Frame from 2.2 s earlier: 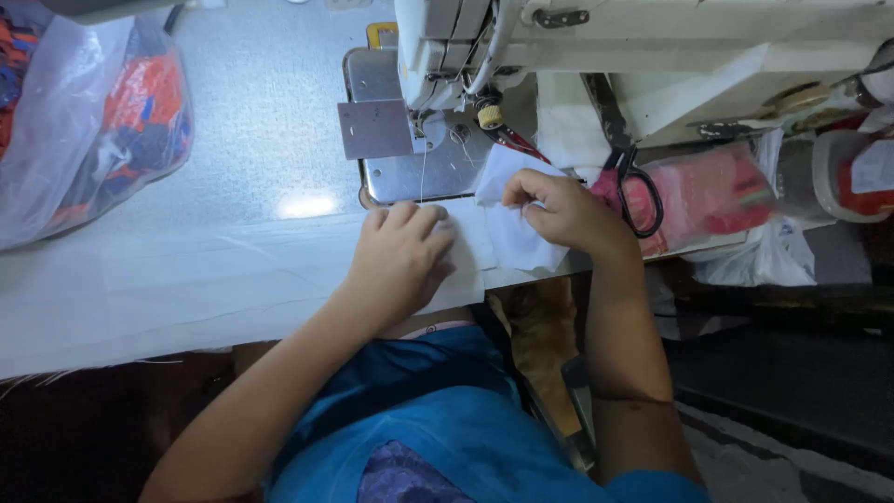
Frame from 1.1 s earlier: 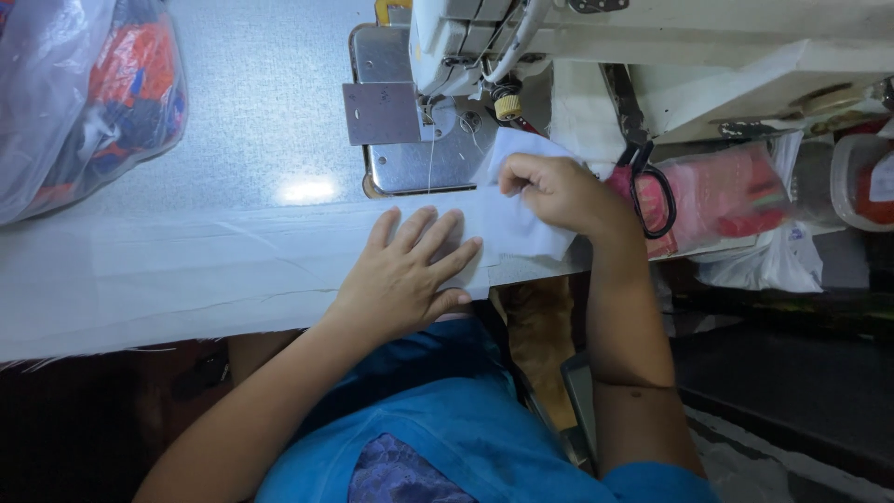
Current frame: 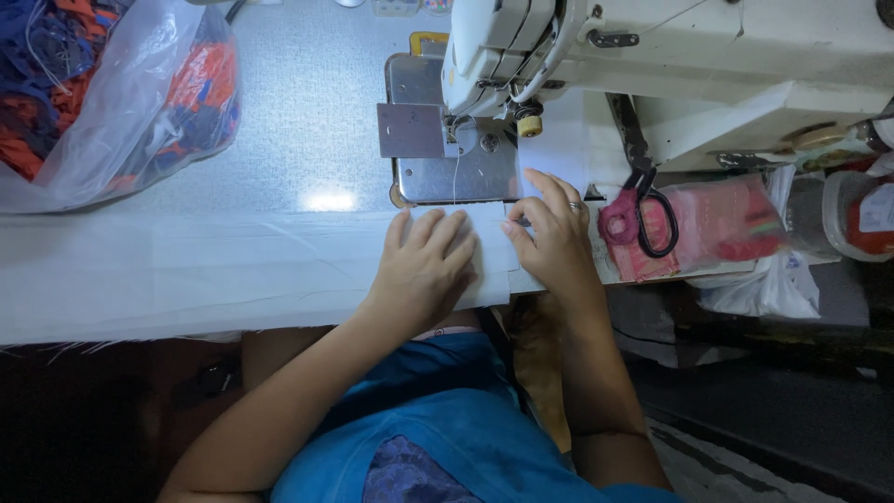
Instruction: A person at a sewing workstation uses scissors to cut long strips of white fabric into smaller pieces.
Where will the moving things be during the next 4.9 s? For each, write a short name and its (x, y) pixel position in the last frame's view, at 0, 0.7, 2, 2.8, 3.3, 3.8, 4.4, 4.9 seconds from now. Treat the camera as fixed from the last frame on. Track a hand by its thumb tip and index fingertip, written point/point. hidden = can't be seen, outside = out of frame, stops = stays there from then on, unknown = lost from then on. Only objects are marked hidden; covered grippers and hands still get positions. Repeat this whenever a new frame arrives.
long white fabric strip: (217, 275) (232, 273) (236, 275) (213, 270) (231, 274) (247, 277) (247, 277) (281, 279)
scissors with pink and black handles: (640, 173) (640, 173) (640, 173) (640, 173) (640, 173) (640, 174) (672, 193) (630, 290)
left hand: (471, 277)/(475, 241) (407, 271)/(395, 249) outside unknown
right hand: (504, 226)/(515, 220) (503, 221)/(506, 208) (475, 276)/(463, 238) (463, 273)/(456, 247) (514, 248)/(512, 221) (622, 228)/(648, 209) (694, 255)/(688, 233) (681, 341)/(676, 314)

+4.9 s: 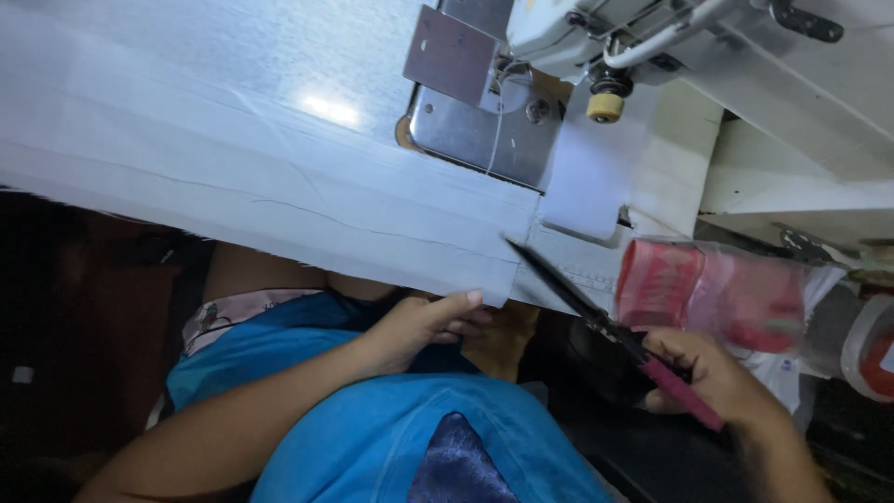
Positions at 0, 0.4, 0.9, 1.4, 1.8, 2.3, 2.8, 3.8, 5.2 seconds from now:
long white fabric strip: (237, 175) (261, 187) (266, 192) (274, 198) (276, 206) (285, 210) (289, 217) (282, 214) (288, 199)
scissors with pink and black handles: (615, 333) (651, 334) (641, 324) (629, 320) (628, 320) (629, 317) (621, 312) (617, 305) (572, 302)
left hand: (477, 294)/(491, 313) (492, 297)/(506, 311) (492, 300)/(507, 312) (494, 303)/(508, 314) (494, 301)/(509, 315) (494, 303)/(508, 312) (493, 305)/(505, 317) (492, 305)/(506, 320) (490, 315)/(504, 327)
right hand: (643, 405)/(651, 375) (700, 396)/(689, 368) (685, 383)/(706, 351) (671, 378)/(693, 347) (667, 365)/(688, 350) (678, 379)/(668, 317) (660, 373)/(697, 328) (652, 359)/(693, 321) (611, 367)/(607, 329)

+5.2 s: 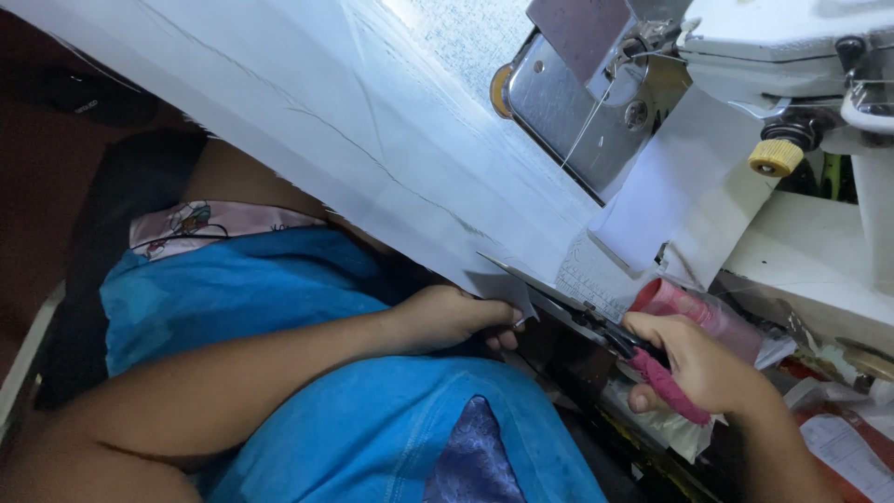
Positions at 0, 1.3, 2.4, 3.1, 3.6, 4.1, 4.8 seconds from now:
long white fabric strip: (314, 105) (300, 84) (302, 80) (311, 75) (312, 75) (304, 70) (288, 47)
scissors with pink and black handles: (594, 321) (557, 302) (542, 297) (521, 293) (536, 312) (524, 290) (530, 277)
left hand: (516, 314)/(522, 329) (513, 317)/(518, 337) (517, 319)/(520, 339) (520, 319)/(520, 338) (515, 317)/(518, 332) (515, 316)/(518, 333) (510, 329)/(506, 340)
right hand: (620, 399)/(613, 356) (584, 382)/(600, 349) (567, 380)/(588, 349) (543, 385)/(541, 343) (568, 388)/(542, 348) (547, 379)/(551, 347) (541, 352)/(595, 342)

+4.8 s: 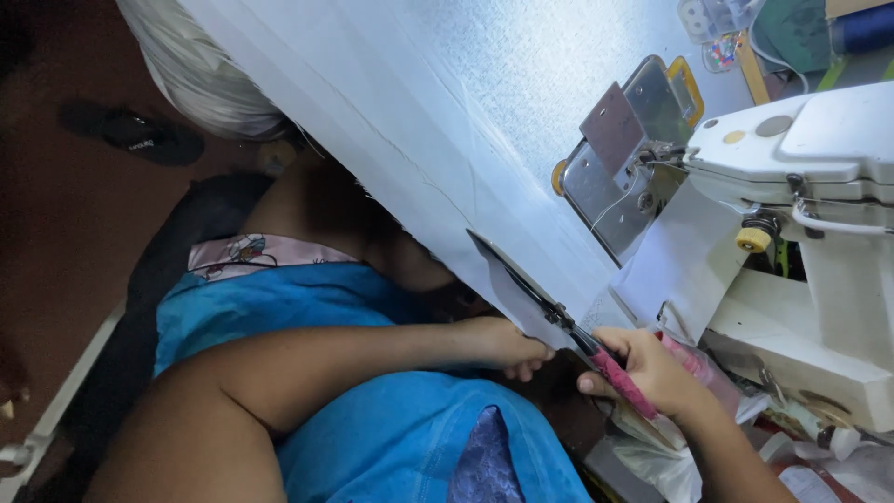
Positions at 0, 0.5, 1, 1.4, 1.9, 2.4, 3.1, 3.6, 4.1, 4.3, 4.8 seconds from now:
long white fabric strip: (391, 129) (376, 75) (387, 65) (397, 96) (381, 102) (384, 109) (376, 100) (374, 97) (369, 86) stops
scissors with pink and black handles: (562, 319) (552, 326) (557, 322) (559, 323) (550, 315) (549, 315) (535, 299) (534, 298) (524, 272) (519, 267) (515, 266)
left hand: (546, 360)/(540, 372) (478, 122)/(469, 144) (486, 132)/(482, 147) (473, 258)/(495, 253) (467, 266)/(476, 268) (461, 258)/(473, 265) (465, 264)/(474, 268) (469, 264)/(471, 270) (478, 276)/(467, 277) stops
right hand: (572, 382)/(615, 375) (560, 388)/(607, 379) (566, 385)/(604, 378) (577, 394)/(604, 383) (575, 385)/(597, 368) (564, 386)/(597, 373) (551, 373)/(577, 360) (543, 364)/(584, 361) (543, 350)/(557, 334) (538, 346)/(551, 329) (526, 334)/(561, 332)

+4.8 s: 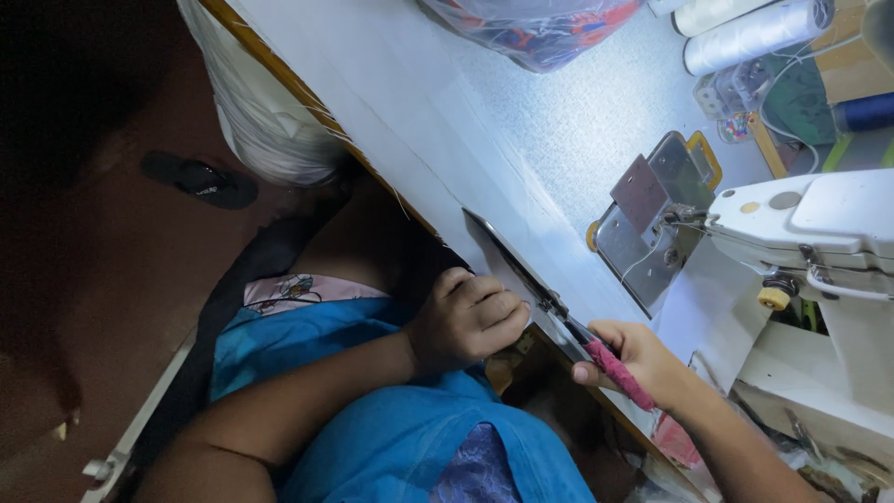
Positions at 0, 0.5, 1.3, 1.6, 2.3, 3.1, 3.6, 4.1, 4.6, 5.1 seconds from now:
long white fabric strip: (447, 154) (445, 154) (451, 147) (453, 146) (452, 152) (453, 153) (454, 154) (453, 151) (457, 149) (468, 155)
scissors with pink and black handles: (556, 307) (539, 283) (540, 271) (538, 259) (521, 256) (514, 244) (503, 237) (494, 233) (476, 202) (481, 207)
left hand: (532, 314)/(519, 319) (533, 321)/(520, 324) (543, 318)/(533, 315) (532, 317)/(536, 307) (544, 312)/(551, 305) (539, 315)/(557, 298) (550, 337)/(563, 309) (548, 346)/(570, 305) (557, 346)/(578, 302) (568, 349)/(589, 311)
right hand: (568, 371)/(600, 370) (565, 352)/(581, 341) (560, 339)/(596, 335) (566, 325)/(600, 323) (529, 320)/(535, 319) (526, 311)/(554, 313) (522, 308)/(543, 300) (509, 300)/(546, 292) (493, 272)/(523, 271) (494, 281)/(534, 276)

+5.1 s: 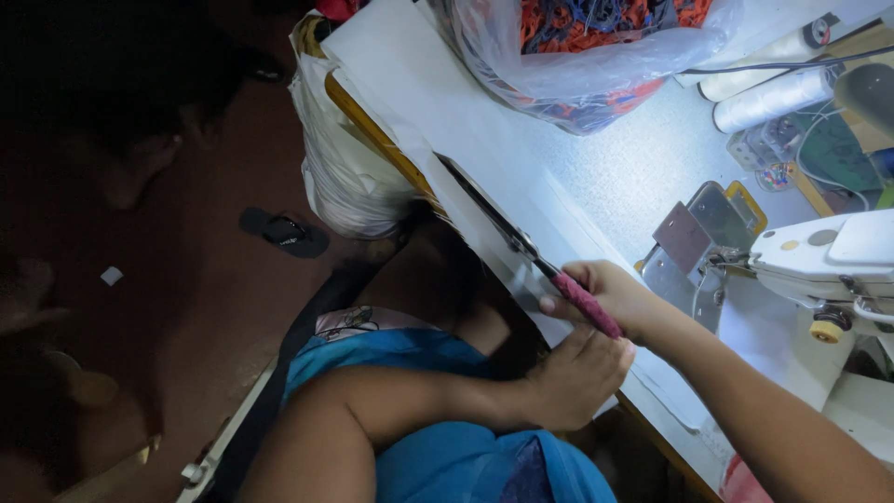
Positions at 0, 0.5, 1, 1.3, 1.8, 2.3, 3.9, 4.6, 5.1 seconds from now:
long white fabric strip: (514, 203) (534, 218) (564, 223) (551, 209) (568, 271) (541, 271) hidden (477, 163) (429, 89)
scissors with pink and black handles: (527, 247) (566, 290) (563, 297) (568, 298) (597, 343) (599, 407) (670, 210) stops
small folded white piece: (765, 333) (765, 333) (765, 333) (765, 333) (765, 333) (765, 333) (784, 350) (812, 406) (812, 406)
left hand: (612, 380)/(631, 342) (643, 422)/(668, 390) (480, 255)/(509, 251) (422, 237)/(468, 245) (567, 273)/(590, 225) (547, 277)/(564, 258) unknown
right hand: (539, 310)/(576, 306) (576, 347)/(623, 337) (569, 352)/(602, 348) (572, 364)/(608, 356) (590, 414)/(630, 397) (607, 476)/(616, 440) (720, 350)/(748, 341) (525, 303)/(503, 252) (506, 247)/(493, 192)

